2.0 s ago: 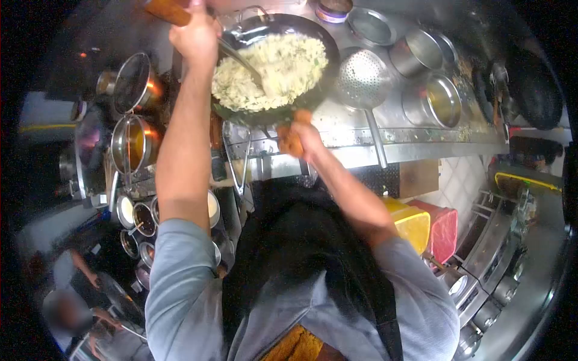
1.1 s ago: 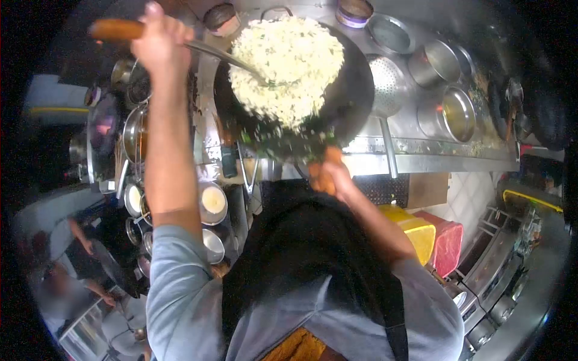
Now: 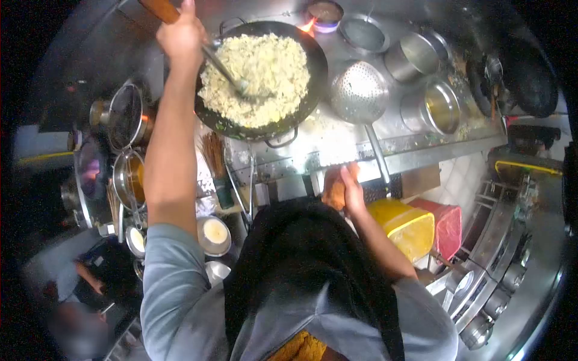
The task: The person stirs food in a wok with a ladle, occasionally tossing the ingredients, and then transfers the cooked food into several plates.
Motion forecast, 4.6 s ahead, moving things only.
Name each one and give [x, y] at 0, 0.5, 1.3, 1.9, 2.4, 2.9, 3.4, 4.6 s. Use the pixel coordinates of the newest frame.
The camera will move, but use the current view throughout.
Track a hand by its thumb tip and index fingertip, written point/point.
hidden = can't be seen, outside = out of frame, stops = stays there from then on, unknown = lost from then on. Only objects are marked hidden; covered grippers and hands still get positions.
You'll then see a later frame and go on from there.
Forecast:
black wok with fried rice: [261, 81] [263, 84] [255, 82] [247, 86] [246, 84] [259, 126] [279, 128] [277, 108]
metal ladle with wooden handle: [206, 50] [231, 44] [190, 50] [179, 81] [172, 41] [193, 82] [221, 107] [219, 93]
orange cloth: [338, 189] [285, 147] [285, 145] [340, 191] [286, 144] [304, 188] [296, 171] [293, 151]
left hand: outside/[192, 17] outside/[212, 6] [155, 14]/[160, 23] [154, 49]/[160, 63] outside/[146, 8] [142, 8]/[143, 24] [182, 52]/[189, 72] [158, 10]/[166, 46]
right hand: [342, 169]/[335, 169] [283, 134]/[281, 130] [287, 132]/[286, 128] [346, 169]/[335, 172] [285, 126]/[285, 129] [300, 171]/[297, 161] [294, 163]/[292, 158] [291, 136]/[288, 135]

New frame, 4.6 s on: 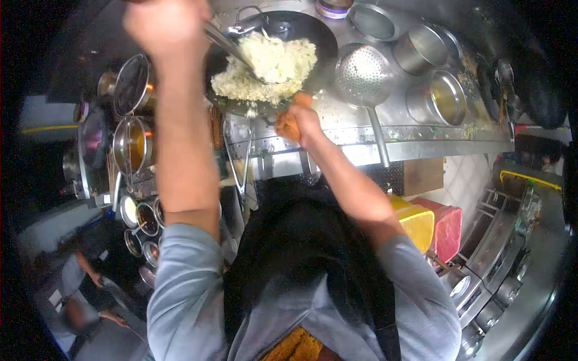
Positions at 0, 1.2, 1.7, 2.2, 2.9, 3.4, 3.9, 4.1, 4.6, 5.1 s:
black wok with fried rice: [271, 65] [246, 43] [245, 47] [248, 43] [243, 49] [246, 71] [256, 103] [258, 75] [264, 78] [263, 60]
metal ladle with wooden handle: [210, 32] [213, 7] [237, 18] outside [211, 65] [210, 133] [219, 156] [220, 169] [227, 160] [211, 142]
orange cloth: [290, 122] [346, 182] [280, 117] [282, 117] [316, 142] [288, 127] [304, 177] [284, 134] [291, 149] [287, 117]
left hand: outside outside outside outside [212, 65]/[213, 62] [203, 174]/[197, 148] [214, 209]/[207, 181] [209, 212]/[209, 187] [219, 199]/[219, 177] [179, 174]/[203, 157]
right hand: [289, 107]/[287, 107] [351, 164]/[349, 164] [278, 99]/[274, 102] [283, 103]/[282, 102] [322, 118]/[311, 126] [285, 112]/[281, 110] [302, 165]/[298, 157] [284, 125]/[285, 121] [290, 138]/[287, 136] [287, 101]/[285, 103]

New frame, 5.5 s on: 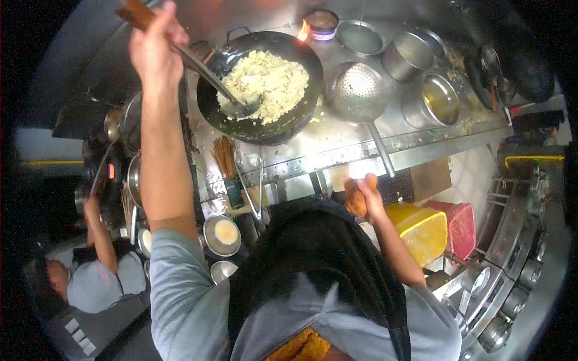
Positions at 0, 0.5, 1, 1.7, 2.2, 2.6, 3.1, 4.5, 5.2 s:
black wok with fried rice: [260, 88] [260, 88] [260, 88] [260, 88] [260, 87] [260, 85] [267, 112] [275, 109] [269, 84]
metal ladle with wooden handle: [192, 61] [180, 66] [205, 103] [200, 94] [193, 67] [190, 50] [204, 82] [206, 95] [218, 74]
orange cloth: [358, 197] [338, 179] [280, 163] [296, 164] [288, 142] [289, 143] [306, 176] [310, 179] [294, 141]
left hand: [153, 4]/[171, 13] [149, 31]/[155, 52] [194, 107]/[189, 106] [182, 76]/[188, 88] [169, 27]/[174, 41] [157, 11]/[163, 22] [158, 12]/[158, 24] [169, 62]/[175, 81] [213, 33]/[213, 51]
right hand: [361, 178]/[358, 178] [344, 158]/[336, 162] [291, 130]/[272, 144] [293, 146]/[288, 149] [284, 126]/[281, 129] [285, 129]/[282, 130] [299, 159]/[295, 158] [308, 171]/[304, 167] [291, 128]/[289, 125]

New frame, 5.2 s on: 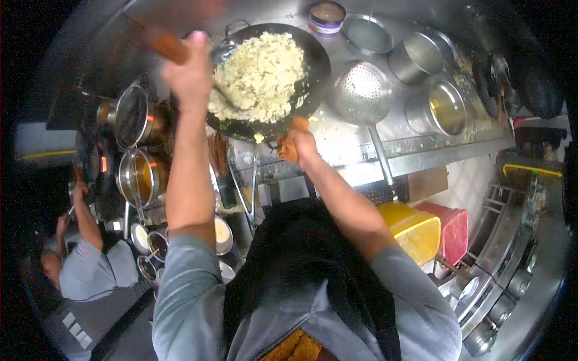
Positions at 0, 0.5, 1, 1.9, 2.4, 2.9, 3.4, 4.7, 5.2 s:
black wok with fried rice: [266, 83] [262, 87] [256, 92] [268, 124] [267, 110] [254, 89] [254, 89] [249, 123] [260, 109]
metal ladle with wooden handle: [206, 78] [211, 58] [218, 129] [225, 207] [224, 199] [195, 136] [182, 94] [166, 81] [201, 123]
orange cloth: [290, 144] [292, 143] [289, 144] [305, 181] [305, 161] [347, 187] [342, 199] [301, 190] [290, 163]
left hand: [201, 31]/[201, 51] outside/[200, 4] [214, 126]/[226, 113] [217, 257]/[210, 230] [217, 243]/[210, 220] [186, 140]/[204, 132] [141, 64]/[148, 76] [115, 17]/[121, 21] [175, 65]/[183, 86]
right hand: [287, 131]/[286, 127] [289, 131]/[288, 131] [283, 130]/[282, 131] [302, 172]/[298, 162] [300, 148]/[297, 146] [349, 171]/[346, 170] [351, 180]/[339, 183] [297, 174]/[294, 161] [285, 151]/[283, 149]

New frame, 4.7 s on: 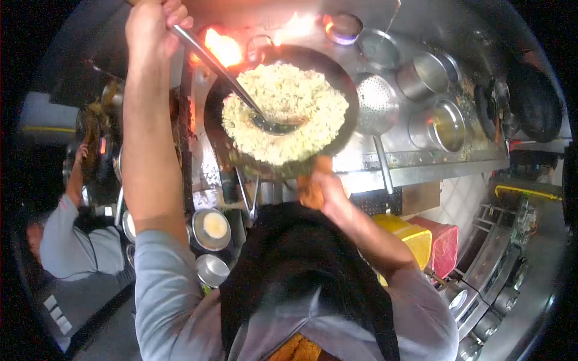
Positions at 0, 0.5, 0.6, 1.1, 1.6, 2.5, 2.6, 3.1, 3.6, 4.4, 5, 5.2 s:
black wok with fried rice: [282, 112] [287, 103] [290, 109] [298, 122] [290, 83] [287, 76] [285, 76] [282, 77] [274, 81] [268, 89] [283, 138] [278, 110]
metal ladle with wooden handle: [206, 56] [243, 101] [237, 81] [216, 68] [242, 58] [251, 38] [249, 12] [250, 32] [202, 45] [250, 157] [243, 180] [233, 204]
orange cloth: [312, 188] [301, 161] [306, 174] [317, 195] [300, 144] [297, 144] [298, 144] [300, 145] [377, 223] [293, 143] [316, 203] [302, 164]
left hand: outside [232, 38]/[235, 60] [215, 28]/[216, 44] [161, 7]/[164, 33] [230, 4]/[227, 18] outside outside outside outside/[177, 10] [252, 180]/[255, 167] [231, 228]/[228, 203] [220, 246]/[216, 219]
right hand: [310, 171]/[307, 159] [299, 149]/[296, 147] [305, 165]/[302, 159] [317, 186]/[311, 173] [298, 135]/[296, 132] [300, 133]/[300, 130] [300, 130]/[300, 127] [301, 128]/[300, 128] [387, 204]/[374, 203] [287, 131]/[284, 131] [312, 190]/[307, 183] [302, 157]/[298, 153]

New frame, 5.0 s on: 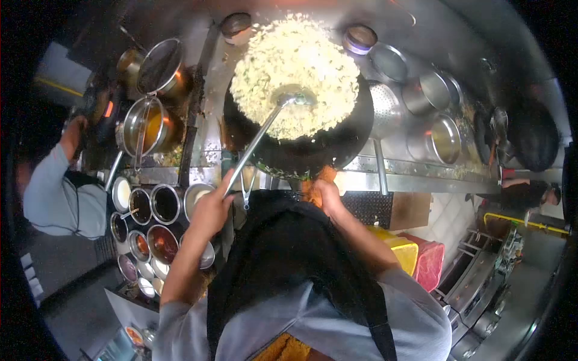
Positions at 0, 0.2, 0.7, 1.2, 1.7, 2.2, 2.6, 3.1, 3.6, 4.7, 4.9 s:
black wok with fried rice: [298, 110] [295, 88] [296, 75] [303, 67] [305, 92] [299, 82] [298, 69] [295, 69] [304, 95] [302, 108] [304, 118]
metal ladle with wooden handle: [250, 149] [237, 168] [234, 155] [252, 135] [235, 159] [238, 151] [248, 121] [238, 127] [243, 154] [258, 167] [263, 183]
orange cloth: [314, 189] [305, 149] [308, 133] [310, 131] [317, 159] [310, 139] [336, 168] [304, 129] [316, 156] [336, 182] [347, 184]
left hand: [228, 196]/[231, 168] [216, 210]/[218, 179] [208, 201]/[212, 173] [248, 170]/[239, 146] [192, 215]/[202, 177] [211, 196]/[215, 166] [234, 144]/[235, 133] [231, 157]/[227, 132] [219, 192]/[227, 164] [243, 191]/[253, 176] [256, 207]/[267, 188]
right hand: [313, 175]/[308, 168] [306, 142]/[303, 140] [307, 121]/[305, 119] [316, 114]/[309, 123] [317, 144]/[315, 139] [308, 127]/[307, 125] [345, 149]/[332, 152] [303, 114]/[298, 116] [314, 147]/[311, 143] [335, 168]/[332, 165] [342, 170]/[336, 167]

